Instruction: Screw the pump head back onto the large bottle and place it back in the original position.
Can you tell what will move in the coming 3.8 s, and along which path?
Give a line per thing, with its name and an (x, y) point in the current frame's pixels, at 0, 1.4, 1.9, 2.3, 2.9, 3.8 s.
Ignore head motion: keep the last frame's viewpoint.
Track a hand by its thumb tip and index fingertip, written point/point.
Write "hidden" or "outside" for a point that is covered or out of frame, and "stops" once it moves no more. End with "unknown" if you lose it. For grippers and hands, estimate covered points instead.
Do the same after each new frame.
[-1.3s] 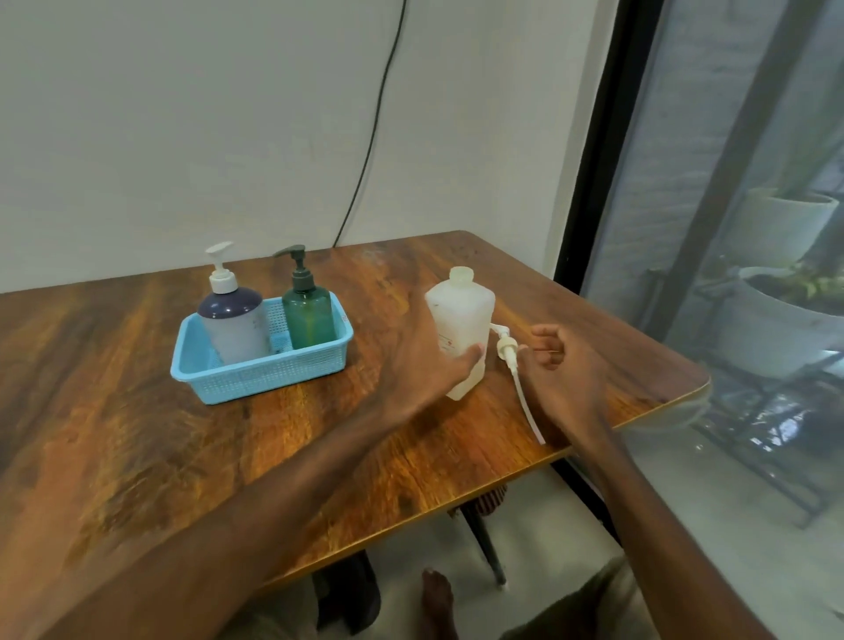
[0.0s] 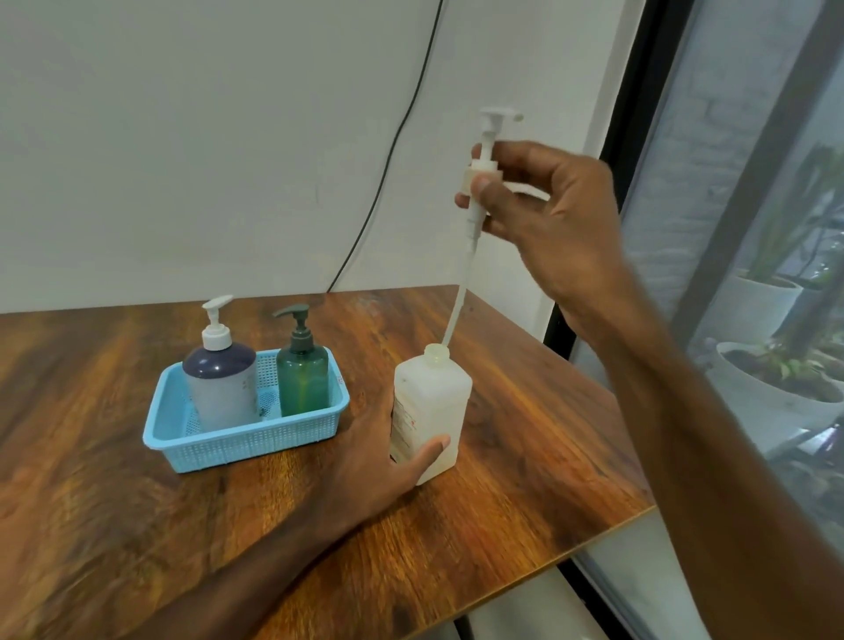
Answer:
large translucent white bottle: (430, 413) (431, 437) stops
white pump head with tube: (483, 174) (445, 350) stops
left hand: (451, 443)/(408, 373) (440, 381)/(464, 347) (449, 375)/(443, 327) (455, 369)/(454, 353) (456, 371)/(457, 348) (459, 374)/(461, 341)
right hand: (484, 179)/(479, 157) (428, 390)/(432, 361) (430, 394)/(430, 367) (432, 389)/(431, 363) (431, 393)/(432, 358) (432, 389)/(428, 368)

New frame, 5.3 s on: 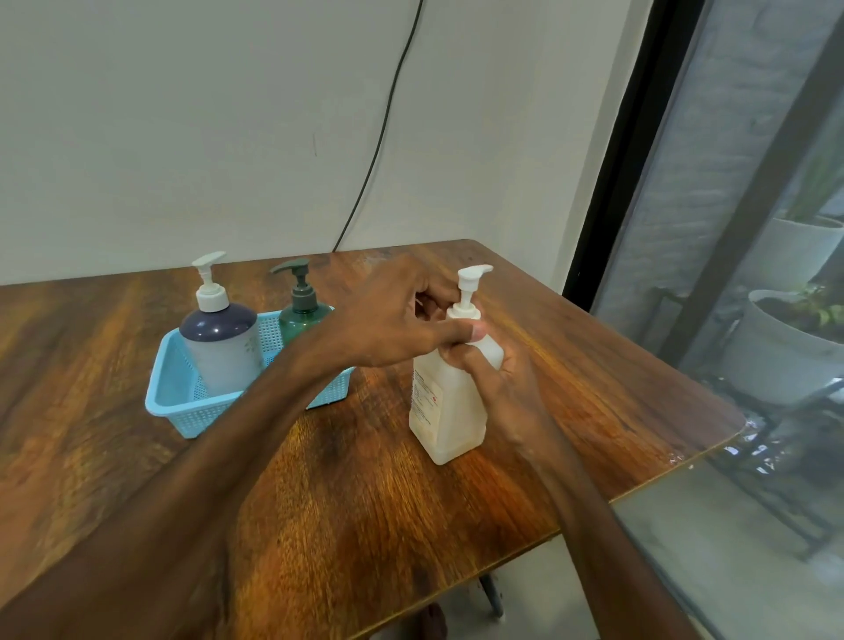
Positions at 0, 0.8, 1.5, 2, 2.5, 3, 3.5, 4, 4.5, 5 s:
large translucent white bottle: (451, 397) (445, 391) (438, 389) (459, 380) (464, 368) stops
white pump head with tube: (464, 302) (456, 302) (446, 300) (468, 298) stops
light blue plastic basket: (237, 392) (237, 392) (237, 392) (237, 392) (237, 392) (265, 355) (270, 315) stops
purple and white pump bottle: (222, 344) (222, 344) (222, 344) (222, 344) (222, 344) (232, 315) (242, 280) stops
green pump bottle: (303, 321) (303, 321) (303, 321) (303, 321) (303, 321) (309, 310) (305, 278) (303, 268) stops
left hand: (482, 323)/(471, 330) (480, 324)/(451, 325) (477, 326)/(435, 314) (388, 354)/(376, 330) (231, 426)/(189, 393) (231, 371)/(211, 362) (238, 331)/(214, 319) (254, 271)/(201, 243) (261, 278)/(244, 258) (254, 282)/(247, 257)
right hand: (448, 346)/(445, 320) (428, 416)/(460, 349) (424, 440)/(462, 361) (430, 426)/(489, 355) (304, 408)/(323, 349) (318, 348)/(327, 331) (312, 309)/(323, 296) (285, 272)/(321, 246) (281, 278)/(313, 248) (276, 277)/(316, 251)

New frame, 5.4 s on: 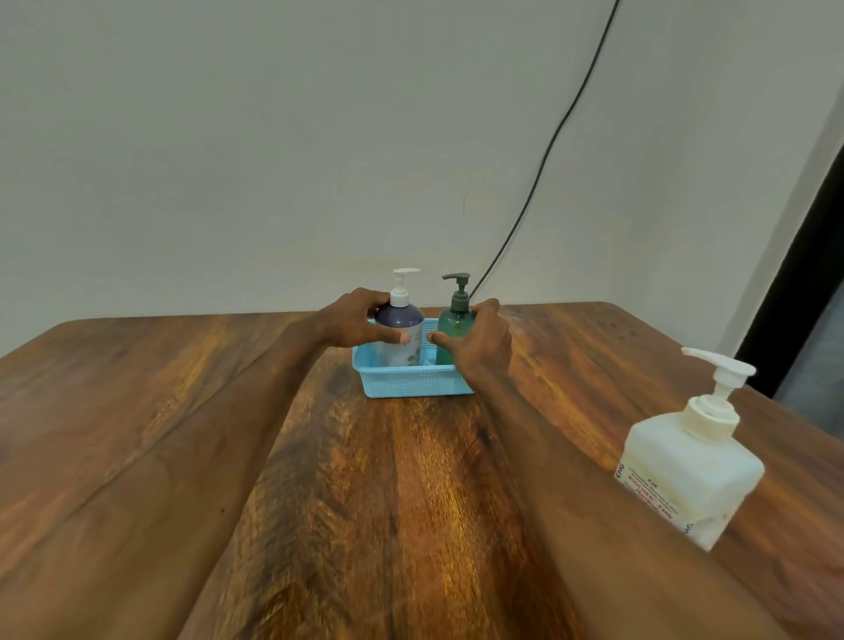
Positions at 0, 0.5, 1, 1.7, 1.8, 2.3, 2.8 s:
large translucent white bottle: (686, 475) (686, 475) (686, 475) (670, 482) (680, 449) (646, 285) (615, 294)
white pump head with tube: (713, 404) (713, 404) (713, 404) (678, 380) (688, 358) (666, 229) (627, 249)
left hand: (406, 337)/(404, 312) (412, 340)/(390, 293) (585, 411)/(582, 379) (611, 446)/(616, 422) (586, 430)/(588, 404) (583, 387)/(557, 356) (597, 374)/(563, 352)
right hand: (430, 334)/(475, 312) (449, 360)/(494, 326) (628, 412)/(683, 353) (635, 507)/(682, 444) (648, 473)/(691, 419) (618, 298)/(654, 289) (596, 303)/(633, 296)

